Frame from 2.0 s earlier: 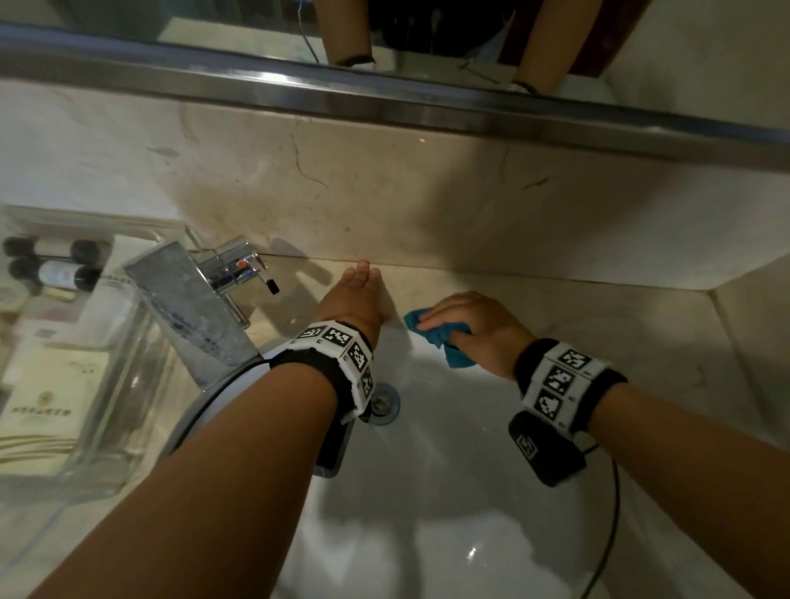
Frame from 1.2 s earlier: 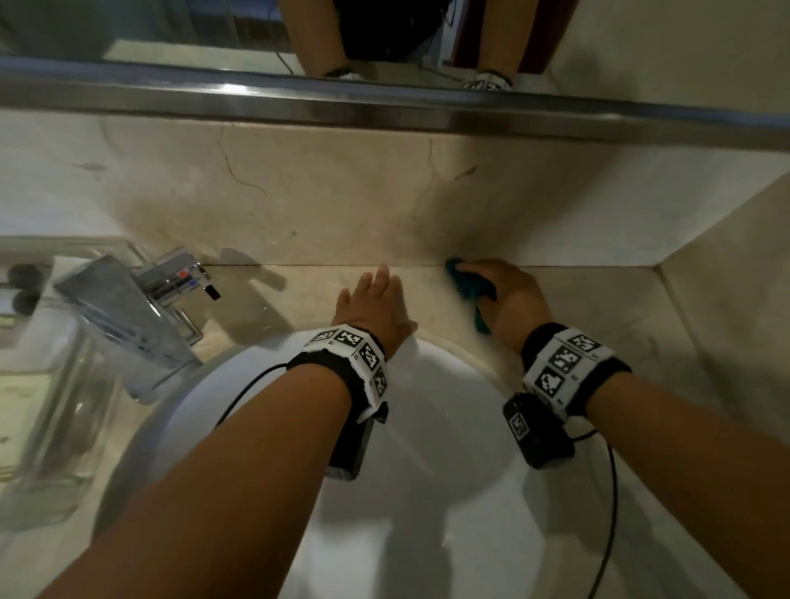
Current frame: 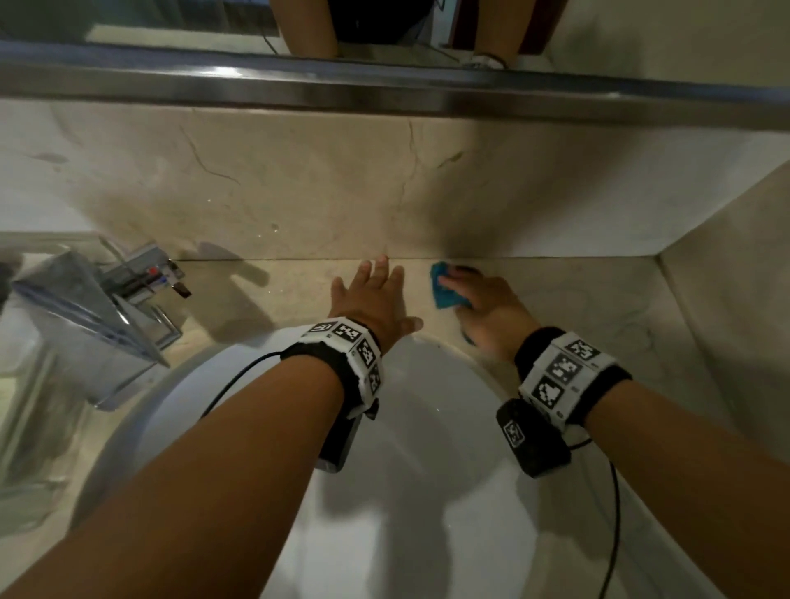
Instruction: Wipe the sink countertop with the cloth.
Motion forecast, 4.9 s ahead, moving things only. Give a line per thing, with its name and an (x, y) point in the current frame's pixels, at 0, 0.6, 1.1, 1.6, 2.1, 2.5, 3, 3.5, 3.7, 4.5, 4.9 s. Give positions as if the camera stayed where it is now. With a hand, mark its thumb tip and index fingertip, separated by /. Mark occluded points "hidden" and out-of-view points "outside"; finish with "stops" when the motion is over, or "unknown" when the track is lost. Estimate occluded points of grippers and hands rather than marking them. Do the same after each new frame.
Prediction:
blue cloth: (446, 287) (462, 296) (477, 277) (469, 279) (486, 278) (485, 280) (469, 346) (481, 310) (503, 288) (505, 295) (411, 285)
left hand: (419, 318)/(397, 261) (424, 320)/(399, 261) (423, 320)/(399, 259) (418, 319)/(398, 261) (420, 317)/(398, 261) (419, 318)/(398, 261) (450, 313)/(435, 268) (485, 351)/(455, 271) (481, 355)/(455, 270) (476, 347)/(451, 273) (330, 319)/(286, 268)
right hand: (456, 305)/(440, 278) (461, 303)/(469, 293) (492, 277)/(477, 258) (484, 281)/(466, 263) (501, 279)/(485, 263) (499, 278)/(481, 264) (481, 349)/(458, 333) (492, 321)/(475, 301) (515, 293)/(496, 280) (518, 308)/(503, 282) (427, 297)/(406, 275)

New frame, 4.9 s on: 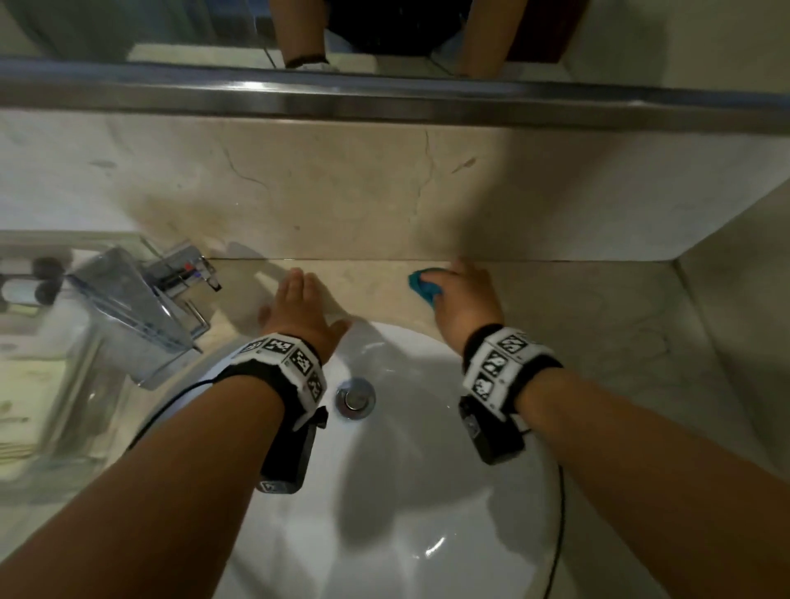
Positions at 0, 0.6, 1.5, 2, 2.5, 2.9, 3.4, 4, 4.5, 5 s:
blue cloth: (426, 285) (385, 267) (493, 331) (508, 332) (502, 330) (486, 276) (600, 288) (578, 289) (563, 320) (550, 340)
left hand: (347, 317)/(308, 268) (354, 314)/(323, 260) (478, 345)/(430, 264) (479, 345)/(430, 263) (477, 344)/(431, 264) (476, 345)/(431, 263) (534, 377)/(504, 288) (524, 387)/(505, 290) (515, 390)/(504, 290) (515, 392)/(503, 289)
right hand: (441, 298)/(421, 276) (403, 278)/(386, 260) (510, 336)/(486, 320) (522, 336)/(501, 325) (518, 330)/(497, 315) (502, 280)/(484, 265) (617, 285)/(598, 265) (586, 286)/(579, 275) (563, 335)/(561, 320) (564, 342)/(550, 330)

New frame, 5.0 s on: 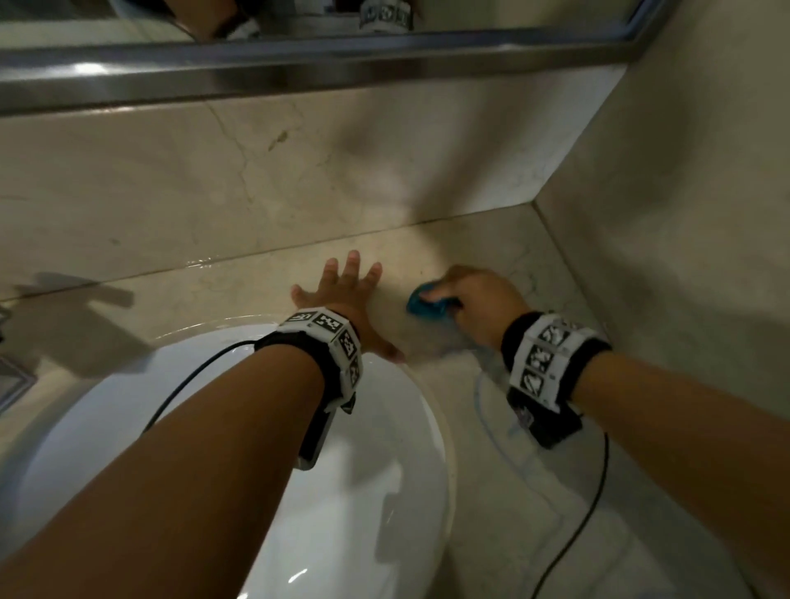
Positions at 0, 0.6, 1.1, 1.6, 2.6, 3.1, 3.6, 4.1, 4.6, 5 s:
blue cloth: (430, 303) (454, 270) (437, 270) (469, 257) (448, 279) (459, 234) (517, 262) (444, 326) (419, 379) (497, 316)
left hand: (402, 361)/(378, 261) (401, 361)/(378, 262) (402, 361)/(378, 261) (402, 361)/(378, 260) (402, 360)/(379, 261) (402, 360)/(379, 260) (401, 360)/(379, 261) (385, 348)/(367, 263) (375, 344)/(351, 260) (379, 340)/(352, 259)
right hand: (441, 302)/(429, 292) (463, 269)/(452, 258) (459, 273)/(435, 258) (472, 262)/(471, 247) (465, 282)/(446, 267) (465, 239)/(457, 220) (533, 275)/(516, 250) (463, 329)/(432, 305) (447, 377)/(411, 372) (508, 331)/(493, 300)

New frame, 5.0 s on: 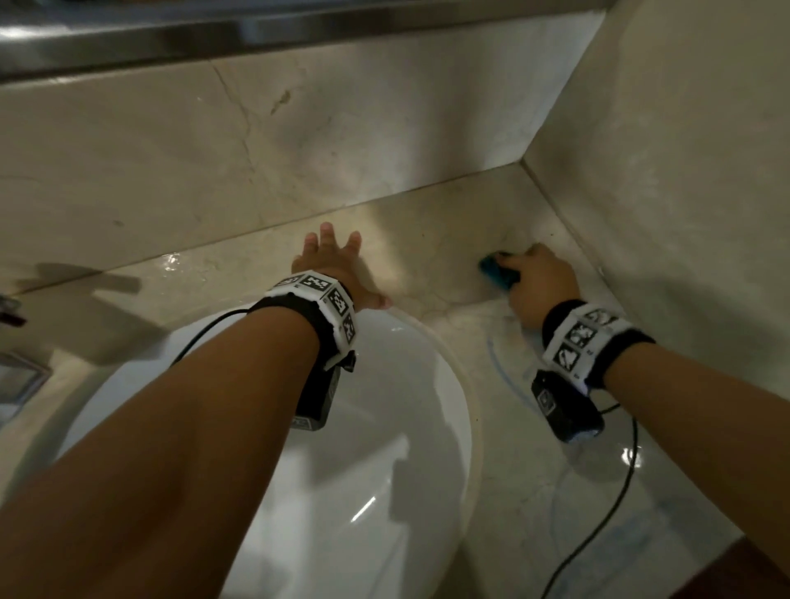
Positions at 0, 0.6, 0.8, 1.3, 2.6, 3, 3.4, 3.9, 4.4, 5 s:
blue cloth: (500, 270) (470, 246) (416, 307) (420, 220) (544, 274) (500, 308) (504, 316) (461, 333) (455, 342) (470, 322)
left hand: (390, 304)/(354, 229) (391, 303)/(354, 229) (393, 304)/(352, 229) (391, 303)/(354, 228) (445, 333)/(431, 256) (444, 336)/(431, 257) (443, 335)/(431, 256) (439, 332)/(431, 256) (434, 344)/(425, 267) (428, 323)/(423, 255)
right hand: (512, 282)/(495, 256) (482, 259)/(466, 239) (438, 311)/(413, 302) (422, 225)/(419, 209) (561, 290)/(540, 264) (521, 316)/(491, 296) (517, 347)/(491, 299) (481, 337)/(455, 323) (475, 347)/(454, 336) (489, 324)/(465, 311)

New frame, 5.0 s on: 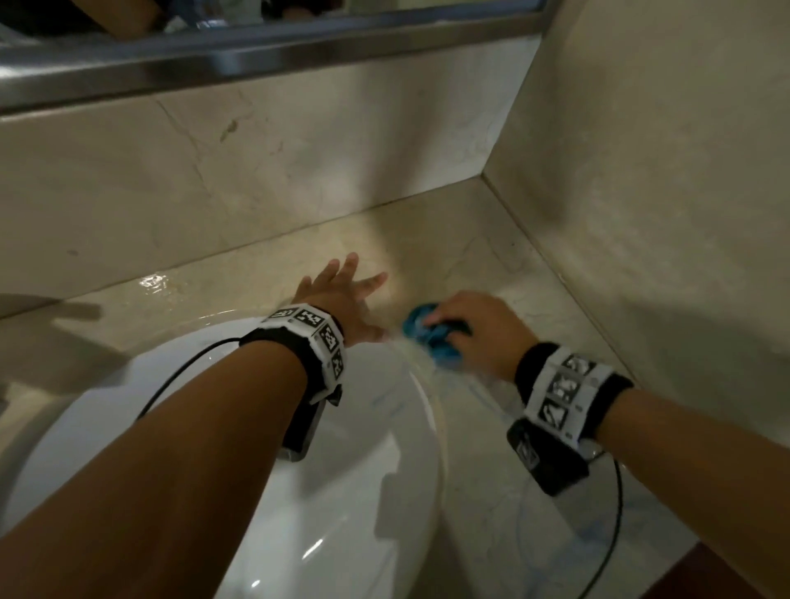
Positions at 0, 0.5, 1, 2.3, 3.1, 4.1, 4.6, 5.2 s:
blue cloth: (433, 333) (421, 346) (497, 280) (427, 376) (433, 301) (519, 278) (438, 372) (411, 336)
left hand: (392, 336)/(386, 269) (394, 338)/(386, 267) (394, 341)/(384, 265) (397, 342)/(384, 264) (383, 333)/(372, 260) (415, 346)/(402, 272) (387, 344)/(368, 265) (397, 336)/(370, 264)
right hand: (451, 334)/(428, 322) (437, 350)/(411, 340) (508, 299)/(494, 270) (457, 374)/(422, 372) (455, 301)/(426, 289) (534, 299)/(519, 272) (460, 376)/(427, 360) (427, 357)/(404, 342)

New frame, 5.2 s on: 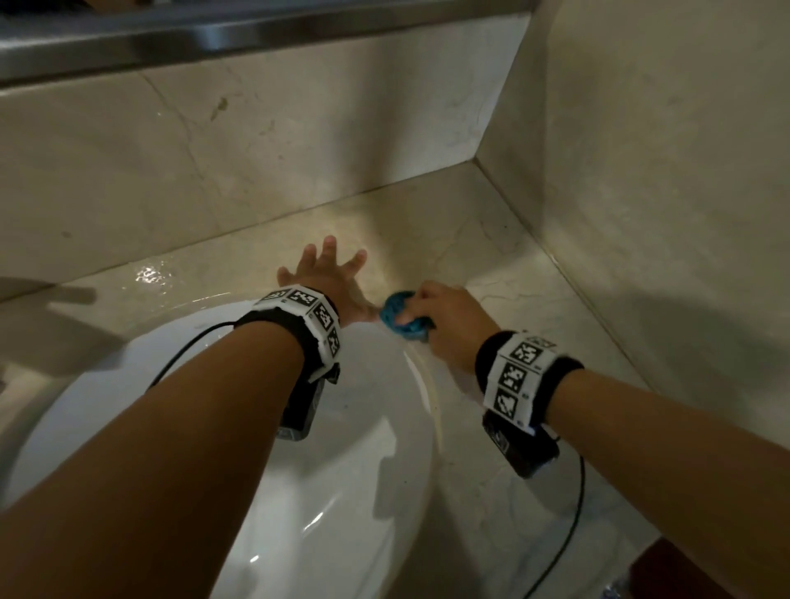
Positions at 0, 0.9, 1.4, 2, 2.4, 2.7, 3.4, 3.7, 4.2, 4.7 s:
blue cloth: (405, 317) (483, 223) (429, 349) (445, 356) (503, 283) (445, 294) (422, 306) (439, 395) (485, 325) (494, 333)
left hand: (391, 317)/(364, 247) (388, 318)/(362, 245) (395, 319)/(375, 247) (426, 331)/(420, 276) (425, 335)/(417, 268) (424, 335)/(400, 263) (402, 312)/(399, 264) (423, 340)/(414, 277) (420, 353)/(412, 275) (417, 351)/(412, 274)
right hand: (421, 337)/(398, 323) (498, 240)/(489, 215) (451, 355)/(424, 341) (466, 378)/(438, 354) (520, 299)/(504, 271) (467, 321)/(439, 301) (437, 322)/(414, 299) (471, 399)/(427, 390) (501, 347)/(481, 321) (511, 354)/(489, 324)

